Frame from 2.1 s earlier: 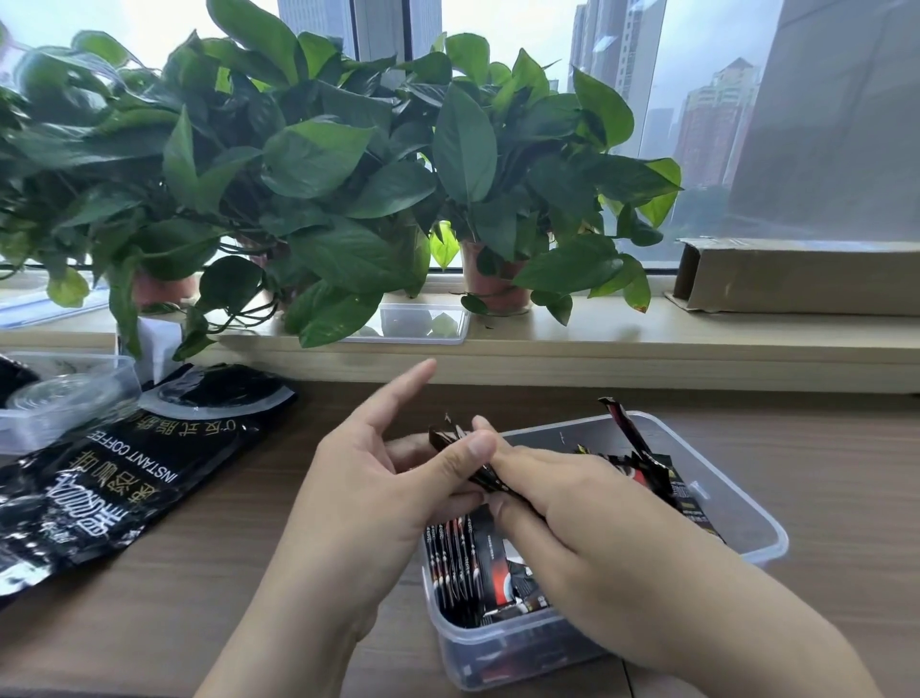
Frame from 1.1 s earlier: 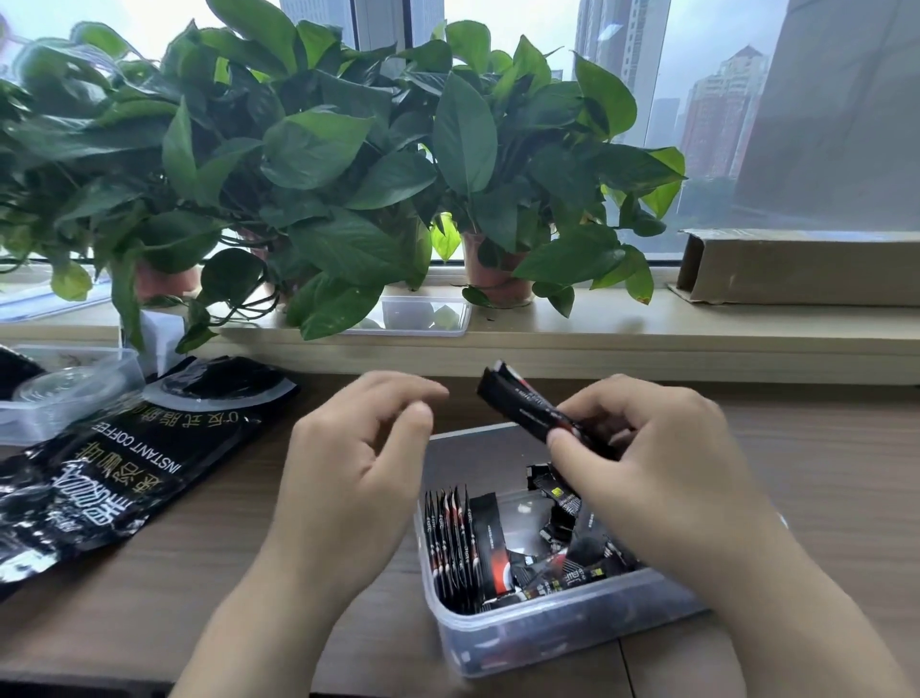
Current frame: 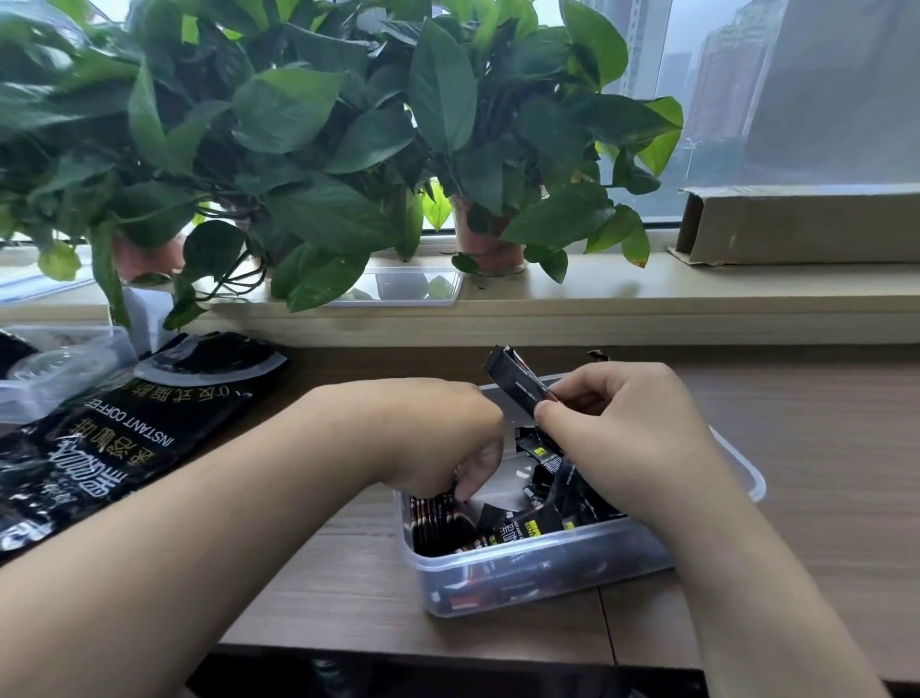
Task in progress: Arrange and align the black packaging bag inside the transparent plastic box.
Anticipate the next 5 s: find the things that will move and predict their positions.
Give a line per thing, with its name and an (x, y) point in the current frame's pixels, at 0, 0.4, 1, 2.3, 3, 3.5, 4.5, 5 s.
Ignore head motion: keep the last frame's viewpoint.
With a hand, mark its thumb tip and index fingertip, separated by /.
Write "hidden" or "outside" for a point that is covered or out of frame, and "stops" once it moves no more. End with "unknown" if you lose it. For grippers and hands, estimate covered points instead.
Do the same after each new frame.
bunch of black coffee sachets: (538, 400) (532, 405) (492, 445) (477, 506) hidden hidden hidden hidden
bunch of black coffee sachets: hidden hidden hidden hidden (524, 550) (504, 540) (554, 351) (521, 362)
left hand: (441, 462)/(466, 489) (463, 484)/(469, 508) (460, 486)/(454, 535) (464, 477)/(506, 497) (464, 468)/(494, 498) (461, 470)/(493, 498) (457, 440)/(495, 420) (513, 412)/(539, 386)
right hand: (539, 404)/(536, 416) (537, 411)/(535, 425) (499, 450)/(508, 468) (507, 497)/(477, 508) (519, 507)/(527, 538) (488, 543)/(504, 535) (551, 322)/(529, 346) (529, 332)/(494, 352)

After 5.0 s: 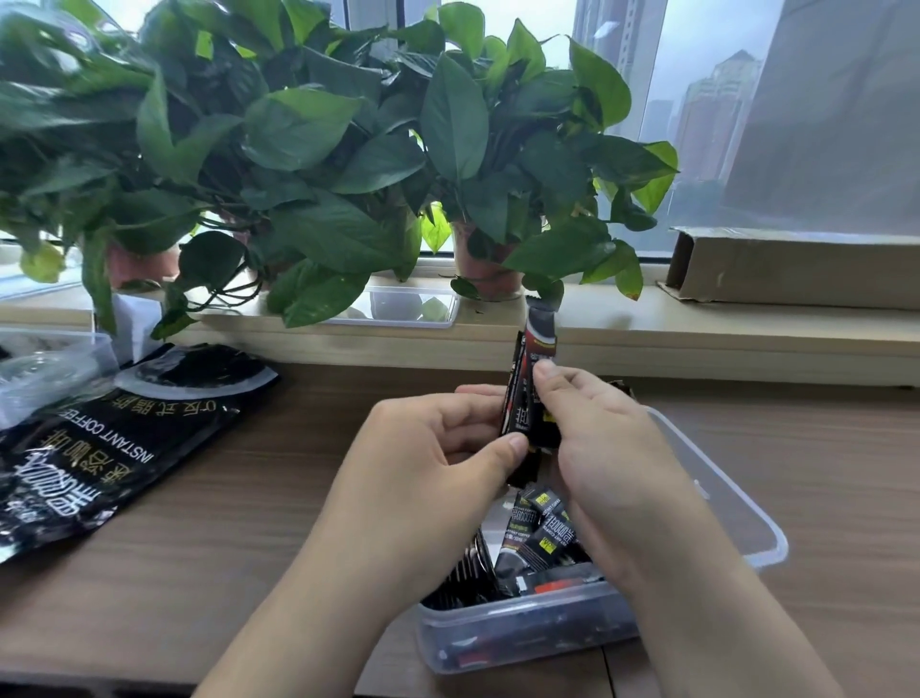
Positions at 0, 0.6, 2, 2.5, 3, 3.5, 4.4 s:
bunch of black coffee sachets: (529, 391) (479, 400) (442, 402) (547, 384) (521, 494) (499, 532) hidden
left hand: (520, 443)/(550, 417) (497, 403)/(483, 415) (425, 357)/(423, 364) (406, 409)/(454, 386) (454, 502)/(522, 514) (443, 504)/(499, 522) (501, 531)/(540, 544)
right hand: (536, 362)/(500, 379) (496, 377)/(463, 342) (471, 433)/(462, 401) (551, 404)/(555, 418) (528, 501)/(552, 506) (478, 522)/(518, 550) (563, 493)/(510, 530)

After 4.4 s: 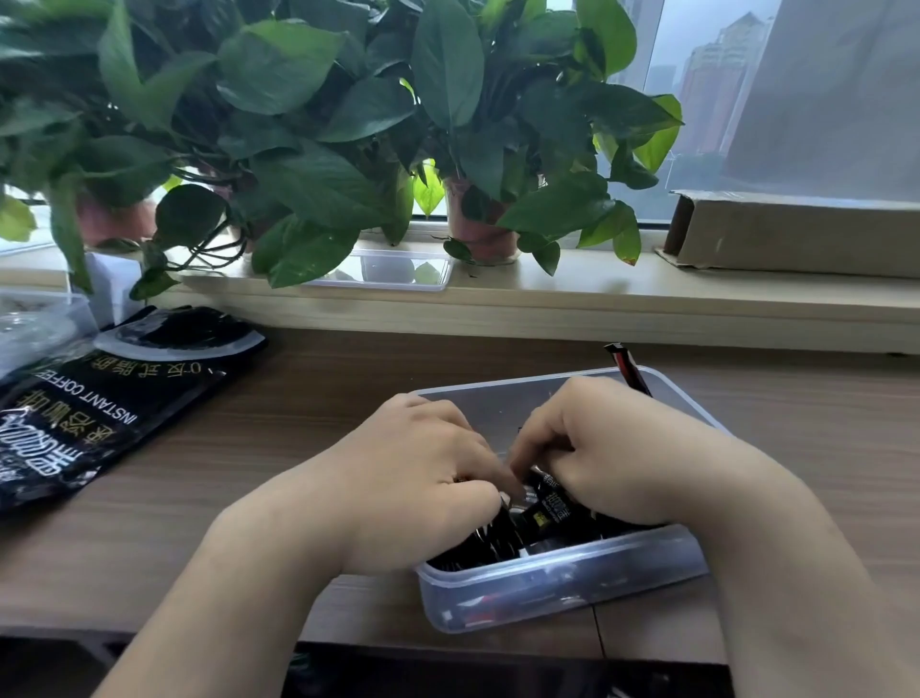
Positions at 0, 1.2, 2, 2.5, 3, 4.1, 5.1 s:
transparent plastic box: (592, 496) (581, 497) (556, 505) stops
bunch of black and red coffee sachets: (631, 373) (631, 373) (597, 420) (636, 326) (546, 342) (485, 330) (438, 346)
single black coffee sachet: hidden hidden hidden hidden hidden (521, 487) (537, 468)
left hand: (492, 484)/(531, 500) (482, 501)/(533, 523) (455, 511)/(527, 511) (479, 412)/(494, 421) (516, 419)/(525, 403) (492, 377)/(485, 372) (465, 364)/(439, 373)
right hand: (555, 451)/(501, 486) (644, 417)/(633, 379) (592, 421)/(584, 434) (613, 326)/(624, 329) (530, 346)/(530, 350) (491, 339)/(493, 325) (553, 462)/(541, 463)

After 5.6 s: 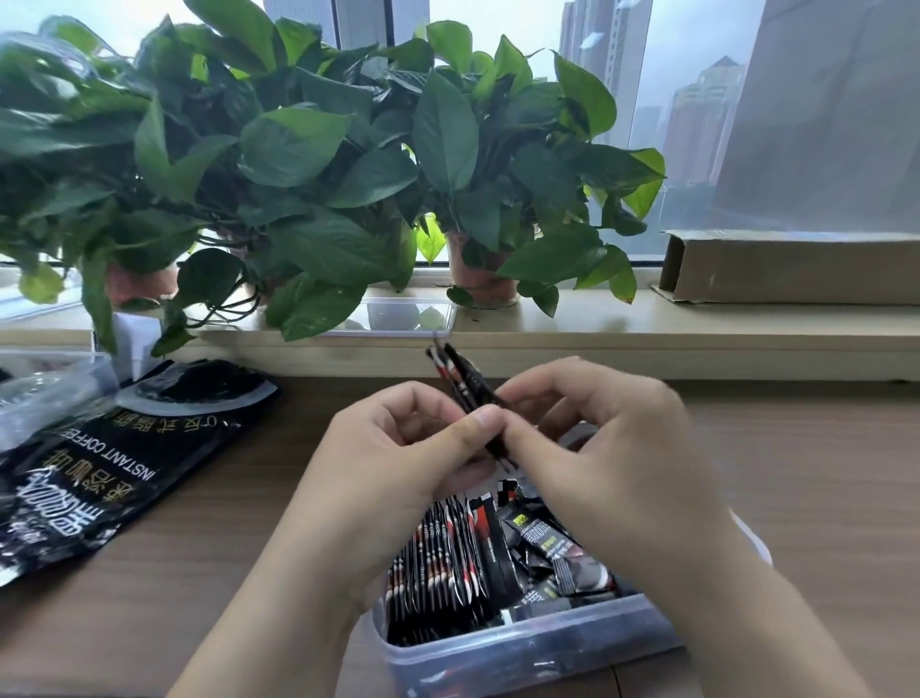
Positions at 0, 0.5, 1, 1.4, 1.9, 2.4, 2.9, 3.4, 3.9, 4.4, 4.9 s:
bunch of black and red coffee sachets: (470, 399) (459, 408) (488, 437) (493, 442) (486, 448) (496, 435) (560, 397) (571, 409) (568, 426) (560, 451) (503, 522)
left hand: (501, 426)/(478, 436) (462, 397)/(456, 425) (487, 395)/(472, 362) (487, 405)/(481, 374) (481, 410)/(472, 377) (491, 386)/(471, 336) (389, 467)/(436, 473) (496, 521)/(556, 550) (495, 533)/(510, 557) (472, 516)/(506, 553) (469, 510)/(503, 549)
right hand: (496, 417)/(494, 407) (491, 433)/(470, 398) (518, 462)/(495, 421) (516, 477)/(508, 424) (490, 470)/(476, 431) (509, 458)/(497, 449) (571, 423)/(568, 421) (579, 421)/(581, 424) (578, 436)/(578, 440) (562, 454)/(565, 441) (515, 537)/(517, 517)

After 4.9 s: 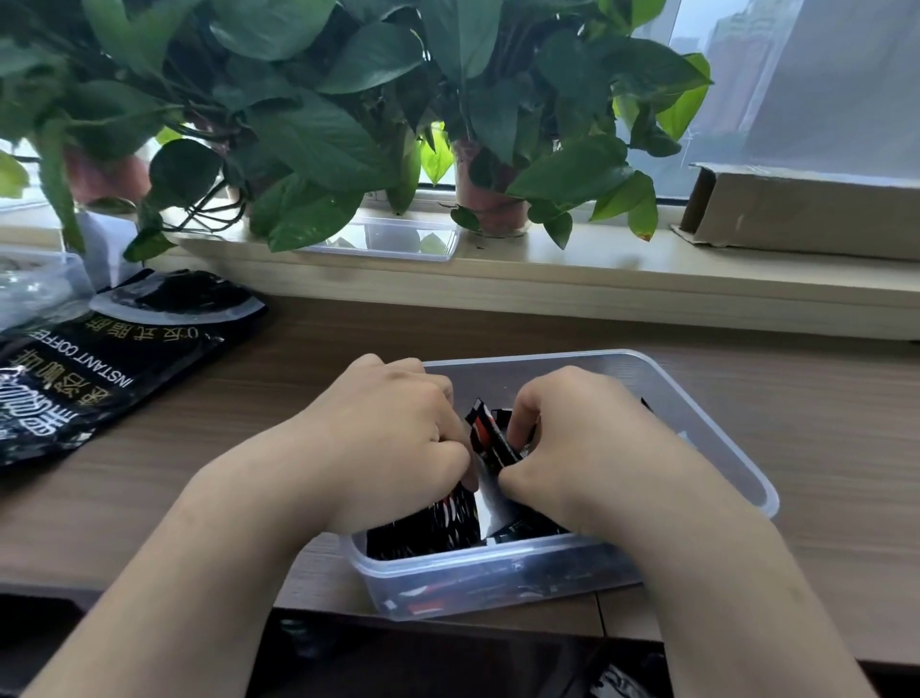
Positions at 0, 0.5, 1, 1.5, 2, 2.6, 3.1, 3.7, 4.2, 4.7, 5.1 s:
transparent plastic box: (553, 485) (553, 485) (553, 485) (553, 485) (553, 485) (540, 481) (514, 478) (486, 487) stops
bunch of black and red coffee sachets: (496, 449) (476, 461) (478, 458) hidden hidden hidden hidden hidden hidden hidden hidden
black coffee sachet with yellow label: hidden hidden hidden hidden hidden hidden hidden hidden (496, 449) (512, 434) (549, 372)
left hand: (461, 433)/(494, 476) (454, 433)/(470, 473) (434, 450)/(495, 470) (443, 458)/(490, 459) (426, 447)/(485, 439) (468, 478)/(506, 484) (428, 463)/(491, 484) (431, 456)/(473, 482) (427, 445)/(468, 480) stops
right hand: (507, 464)/(511, 445) (463, 484)/(473, 453) (476, 468)/(490, 474) (450, 481)/(490, 494) (485, 470)/(484, 475) (578, 365)/(561, 370) (544, 438)/(515, 398) (538, 417)/(519, 414) (463, 478)/(501, 435) (492, 452)/(511, 431) (537, 374)/(557, 400)

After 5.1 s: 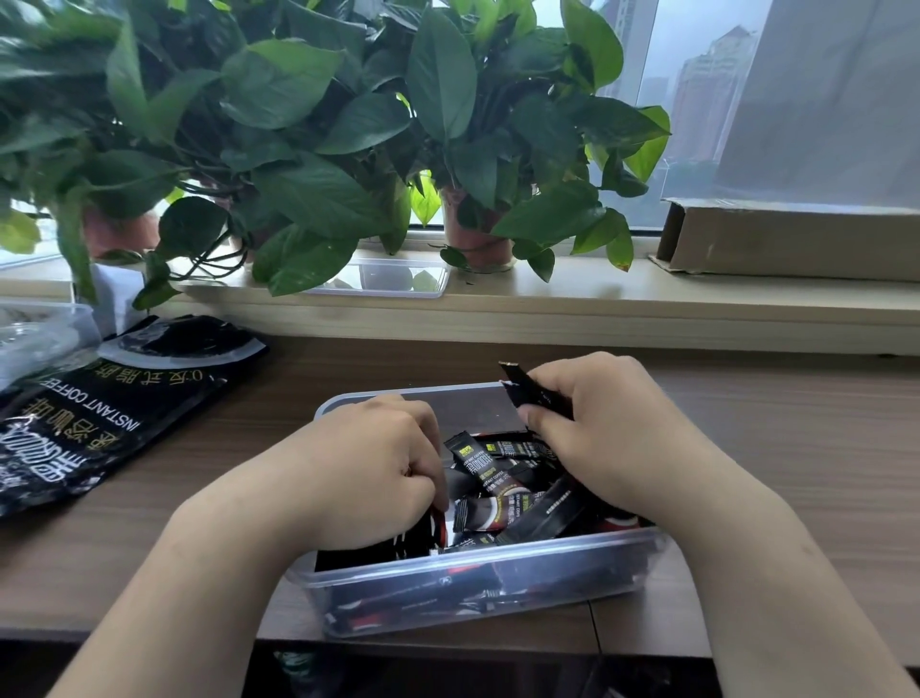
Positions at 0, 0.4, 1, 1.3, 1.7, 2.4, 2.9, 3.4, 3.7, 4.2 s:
black coffee sachet with red stripe: hidden (591, 414) (533, 380) (516, 384) (449, 342) (475, 356) (491, 350) (450, 364) (449, 375) (473, 390)
black coffee sachet with yellow label: (535, 399) (560, 358) (527, 321) (546, 318) (523, 369) (461, 374) (472, 376) (438, 363) (437, 378) (463, 390)
black coffee sachet with red stripe: (546, 394) (602, 342) (601, 310) (616, 322) (578, 364) (517, 372) (538, 378) (543, 384) (547, 392) (509, 381)
left hand: (422, 473)/(466, 500) (424, 474)/(475, 497) (568, 421)/(516, 392) (515, 419)/(511, 416) (449, 378)/(432, 385) (465, 406)/(437, 408) (514, 424)/(476, 406) (488, 389)/(431, 269) (471, 398)/(457, 291) (492, 422)/(488, 311)
right hand: (524, 401)/(544, 425) (566, 326)/(557, 321) (567, 295)/(552, 275) (587, 301)/(578, 285) (540, 343)/(536, 338) (470, 331)/(470, 371) (497, 354)/(489, 361) (525, 319)/(497, 362) (526, 323)/(524, 389) (497, 332)/(501, 364)

